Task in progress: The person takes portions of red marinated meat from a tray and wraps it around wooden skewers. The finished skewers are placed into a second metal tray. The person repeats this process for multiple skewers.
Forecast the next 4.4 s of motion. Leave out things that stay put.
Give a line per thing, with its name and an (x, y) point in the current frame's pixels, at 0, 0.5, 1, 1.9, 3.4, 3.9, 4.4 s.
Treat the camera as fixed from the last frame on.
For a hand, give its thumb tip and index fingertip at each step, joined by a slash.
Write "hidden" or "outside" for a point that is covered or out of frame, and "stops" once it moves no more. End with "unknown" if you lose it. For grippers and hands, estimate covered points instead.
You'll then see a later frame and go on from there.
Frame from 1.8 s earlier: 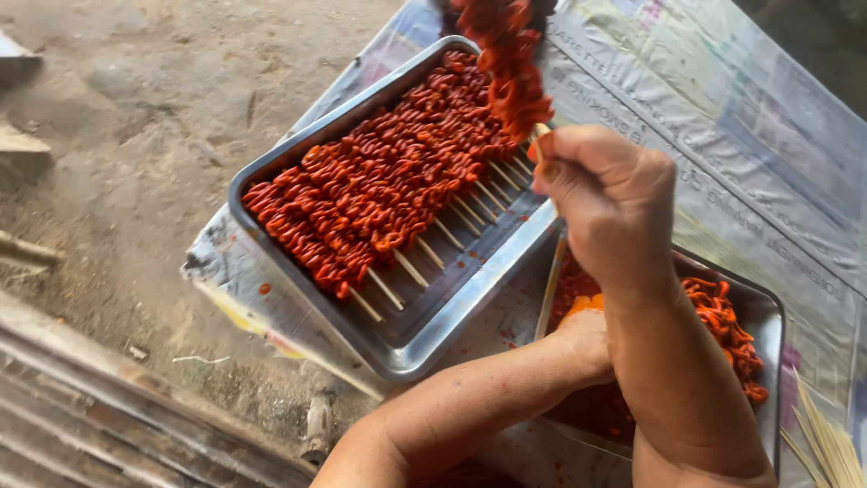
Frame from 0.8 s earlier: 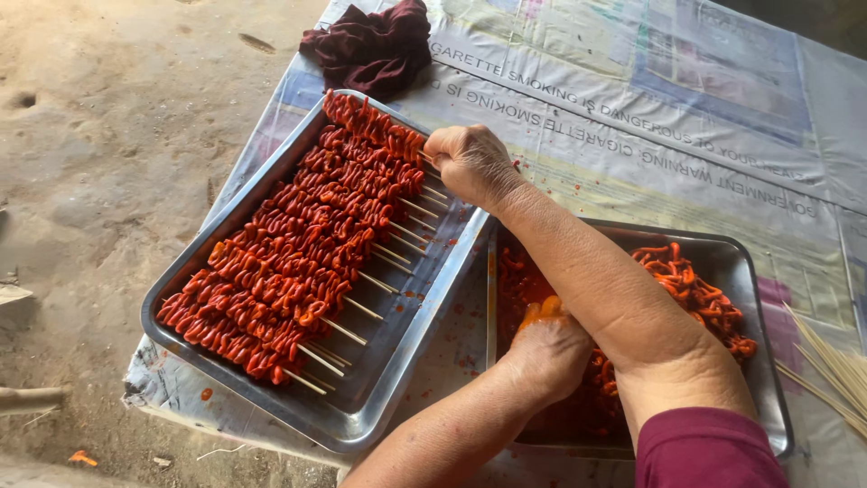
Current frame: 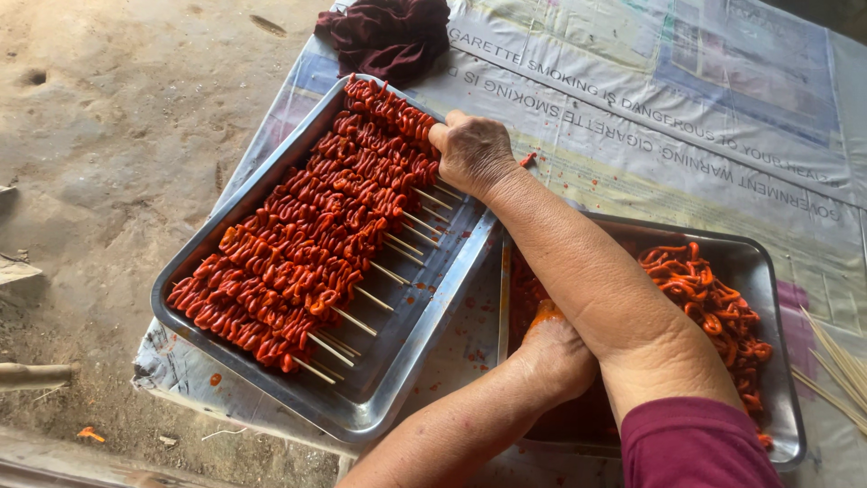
skewer loaded with red meat: (402, 115) (415, 127) stops
wooden skewer: hidden hidden hidden hidden (837, 388) (859, 392) (866, 386)
left hand: (601, 339)/(612, 324) (586, 340)/(593, 334) (572, 315)/(563, 327) (614, 271)/(618, 259) (676, 311)/(689, 284) (669, 374)/(707, 324) (684, 318)/(701, 308)
right hand: (450, 145)/(439, 143) (531, 163)/(536, 162) outside (843, 390)/(836, 389) (848, 397)/(838, 389) outside/(863, 391) outside

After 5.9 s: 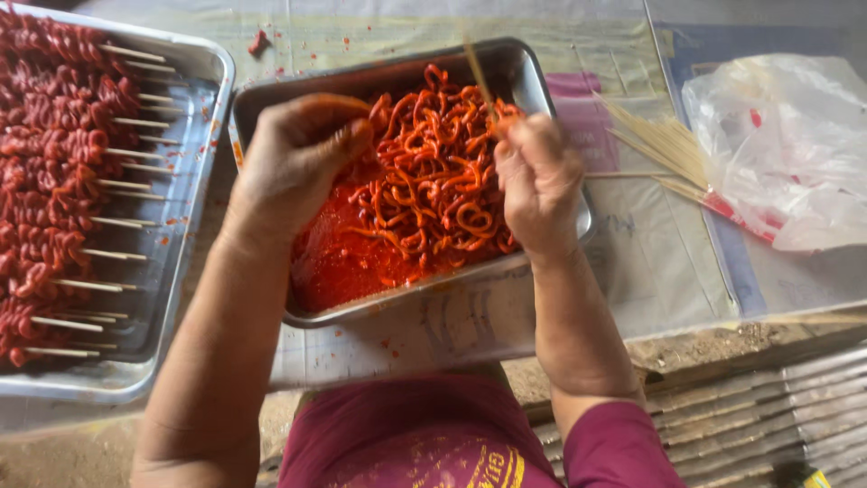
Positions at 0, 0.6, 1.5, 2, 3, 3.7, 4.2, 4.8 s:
wooden skewer: (490, 108) (447, 141) (401, 171) (398, 175) (398, 167) (412, 174) stops
short red marinated meat strand: (355, 133) (340, 135) (340, 126) (353, 133) (339, 110) (368, 145) (364, 140) (356, 135)
left hand: (367, 135)/(372, 123) (343, 130)/(347, 125) (330, 121)/(334, 101) (342, 131)/(341, 111) (333, 111)/(349, 111) (359, 135)/(364, 128) (344, 134)/(348, 119) (336, 124)/(339, 104)
right hand: (505, 145)/(498, 134) (466, 164)/(462, 152) (432, 191)/(421, 181) (430, 195)/(419, 185) (430, 190)/(418, 180) (436, 189)/(427, 181) stops

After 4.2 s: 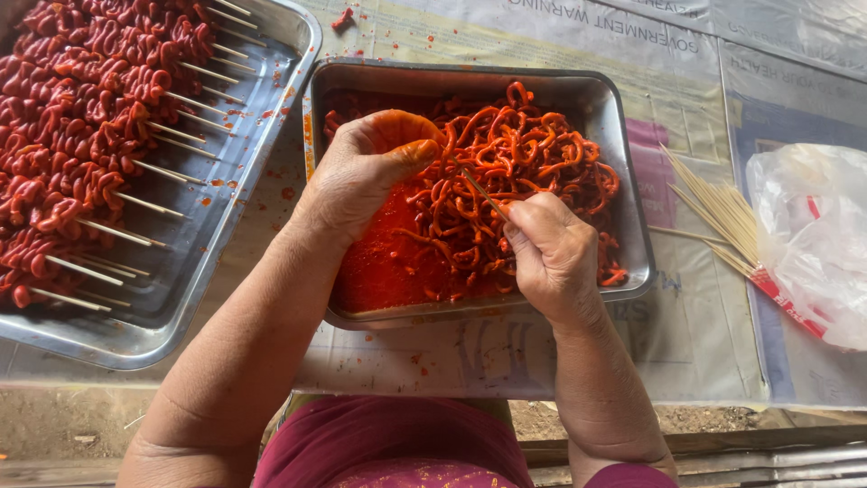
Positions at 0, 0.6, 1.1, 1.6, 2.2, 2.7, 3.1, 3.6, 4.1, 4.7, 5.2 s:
wooden skewer: (493, 202) (489, 202) (485, 204) (486, 204) (484, 201) (481, 207) (476, 203) (449, 175) (527, 145) (576, 129) (536, 153)
short red marinated meat strand: (448, 159) (441, 152) (445, 156) (455, 162) (449, 156) (450, 161) (459, 163) (478, 204) (541, 171) (583, 161) (547, 184)
long red marinated meat strand: hidden hidden hidden hidden hidden hidden hidden hidden (407, 190) (448, 156) (437, 152)
left hand: (433, 149)/(437, 135) (428, 138)/(431, 119) (434, 151)/(436, 131) (441, 164)/(444, 134) (431, 141)/(438, 136) (441, 154)/(445, 151) (450, 157)/(459, 159) (469, 187)/(476, 185) (405, 227)/(406, 233) (448, 152)/(475, 99) (429, 159)/(447, 121)
right hand: (505, 217)/(506, 209) (506, 219)/(504, 214) (506, 225)/(501, 214) (500, 224)/(498, 217) (506, 224)/(501, 217) (501, 229)/(495, 218) (499, 225)/(490, 215) (498, 225)/(490, 218) (558, 199)/(557, 194) (585, 189)/(586, 177) (564, 209)/(562, 202)

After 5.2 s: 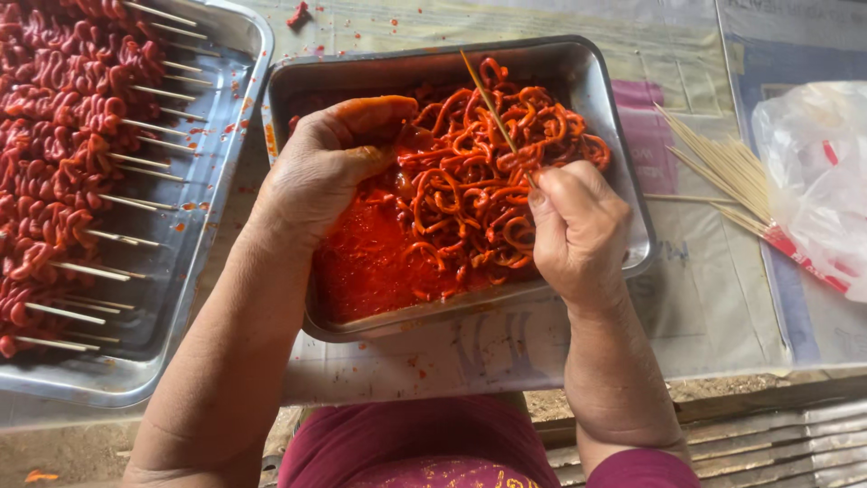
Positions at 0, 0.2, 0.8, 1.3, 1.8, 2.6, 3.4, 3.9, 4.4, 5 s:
wooden skewer: (504, 131) (483, 152) (453, 177) (451, 180) (447, 180) (450, 167) (456, 180) (459, 172) (453, 178) (452, 182)
short red marinated meat strand: (520, 163) (501, 182) (474, 196) (471, 199) (466, 198) (468, 191) (477, 197) (478, 190) (473, 196) (471, 198)
long red marinated meat strand: (402, 142) (395, 143) (384, 119) (392, 122) (393, 122) (395, 132) (391, 120) (401, 126) (394, 128) (408, 144)
left hand: (393, 151)/(409, 109) (392, 132)/(399, 114) (371, 107)/(379, 101) (378, 114)/(389, 114) (378, 108)/(389, 108) (383, 108)/(395, 142) (385, 121)/(392, 113) (390, 129)/(394, 110) (378, 119)/(374, 100) (404, 136)/(401, 121)
right hand: (541, 187)/(538, 180) (523, 200)/(521, 193) (500, 216)/(494, 207) (494, 216)/(491, 208) (490, 216)/(483, 208) (493, 212)/(486, 200) (498, 211)/(492, 201) (497, 210)/(493, 200) (495, 214)/(490, 205) (491, 218)/(486, 208)

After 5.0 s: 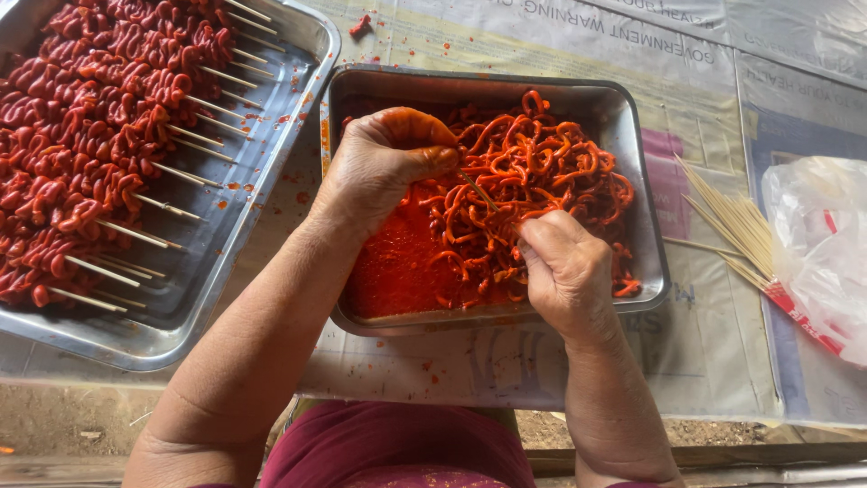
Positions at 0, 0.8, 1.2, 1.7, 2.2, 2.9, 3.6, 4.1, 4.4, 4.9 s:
long red marinated meat strand: (454, 161) (449, 144) (448, 144) (446, 151) (447, 150) (454, 156) (445, 140) (447, 145) (448, 146) (454, 146)
left hand: (452, 154)/(450, 139) (426, 121)/(441, 125) (437, 131)/(445, 132) (435, 131)/(438, 100) (429, 133)/(433, 114) (437, 145)/(437, 119) (418, 116)/(433, 110) (427, 126)/(437, 126) (429, 134)/(436, 133) (439, 132)/(448, 130)

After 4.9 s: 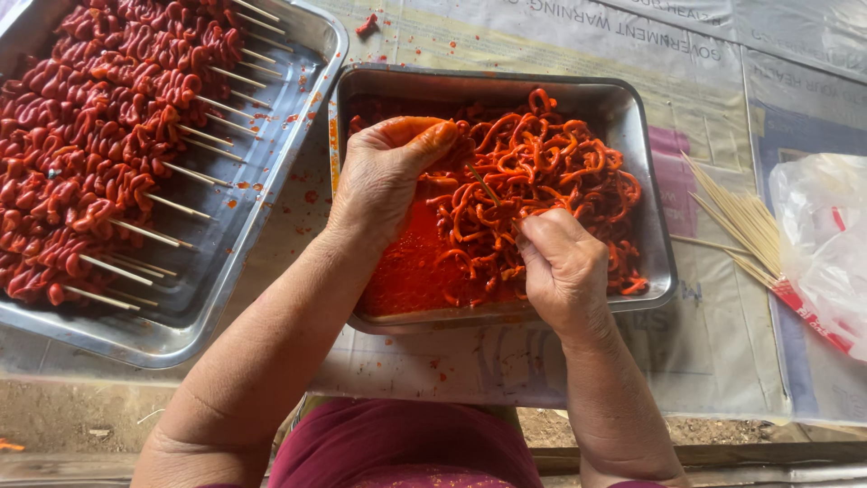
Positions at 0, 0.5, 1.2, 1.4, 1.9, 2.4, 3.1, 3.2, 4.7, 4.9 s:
wooden skewer: (493, 195) (491, 192) (488, 185) (487, 180) (481, 172) (472, 169) (467, 172) (499, 150) (533, 152) (514, 168)
short red marinated meat strand: (508, 214) (504, 213) (504, 216) (503, 216) (504, 210) (503, 214) (501, 218) (527, 202) (558, 200) (540, 209)
long red marinated meat strand: (461, 142) (467, 148) (493, 188) (498, 194) (493, 186) (486, 192) (492, 196) (514, 178) (547, 179) (527, 190)
left hand: (446, 128)/(455, 126) (450, 134)/(461, 130) (482, 167)/(487, 162) (492, 178)/(495, 173) (490, 188)/(489, 167) (501, 206)/(500, 184) (483, 185)/(492, 170) (459, 165)/(460, 135) (441, 100)/(441, 110) (431, 130)/(441, 124)
right hand: (527, 236)/(522, 226) (519, 236)/(515, 226) (515, 239)/(512, 229) (511, 234)/(510, 224) (518, 231)/(518, 225) (518, 233)/(517, 226) (515, 237)/(518, 233) (537, 225)/(541, 220) (572, 216)/(573, 212) (560, 227)/(558, 222)

